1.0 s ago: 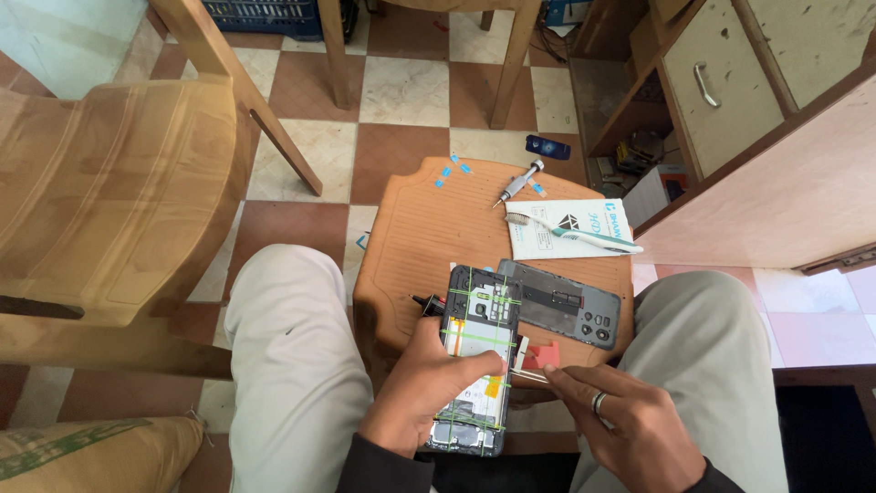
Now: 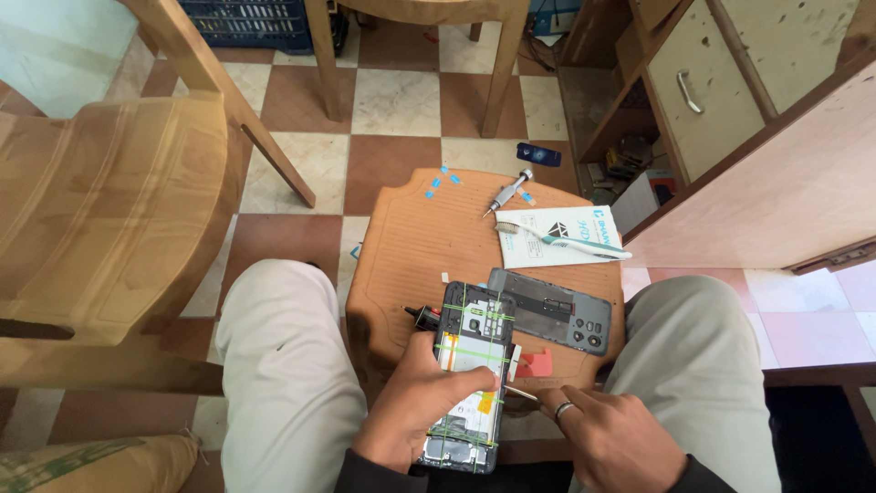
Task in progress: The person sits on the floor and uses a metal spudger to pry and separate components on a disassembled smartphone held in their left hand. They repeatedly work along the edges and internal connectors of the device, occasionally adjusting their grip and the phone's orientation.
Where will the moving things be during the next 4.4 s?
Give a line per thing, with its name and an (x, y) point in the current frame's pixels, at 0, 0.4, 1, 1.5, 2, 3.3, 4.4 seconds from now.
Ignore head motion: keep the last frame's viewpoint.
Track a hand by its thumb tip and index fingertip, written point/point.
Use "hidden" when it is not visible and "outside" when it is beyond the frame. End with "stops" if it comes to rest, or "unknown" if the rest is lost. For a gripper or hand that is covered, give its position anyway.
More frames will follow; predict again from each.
opened smartphone with green bands: (468, 377) (463, 372) (475, 354) (475, 353) (478, 351) (486, 352) (480, 360)
thin metal prying tool: (527, 396) (529, 396) (522, 379) (520, 365) (523, 364) (534, 363) (563, 369)
left hand: (494, 375)/(490, 351) (489, 371)/(494, 350) (499, 341)/(501, 325) (507, 338)/(508, 324) (511, 340)/(509, 327) (515, 343)/(509, 331) (508, 351)/(500, 336)
right hand: (581, 435)/(547, 393) (560, 417)/(542, 387) (546, 408)/(531, 363) (543, 405)/(531, 356) (545, 406)/(532, 350) (549, 386)/(552, 359) (574, 385)/(578, 355)

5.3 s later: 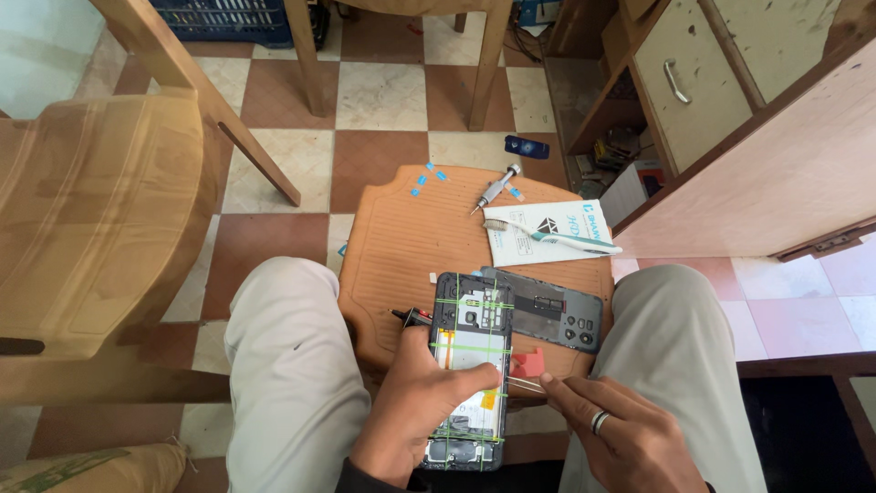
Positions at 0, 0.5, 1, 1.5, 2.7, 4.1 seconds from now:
thin metal prying tool: (534, 388) (535, 391) (536, 389) (535, 391) (526, 403) (529, 387)
left hand: (497, 370)/(496, 349) (499, 375)/(495, 348) (502, 375)/(499, 350) (500, 375)/(497, 346) (499, 374)/(497, 350) (516, 358)/(513, 342)
right hand: (560, 411)/(549, 376) (566, 415)/(548, 379) (561, 412)/(550, 377) (563, 416)/(550, 382) (573, 432)/(554, 411) (552, 412)/(541, 382)

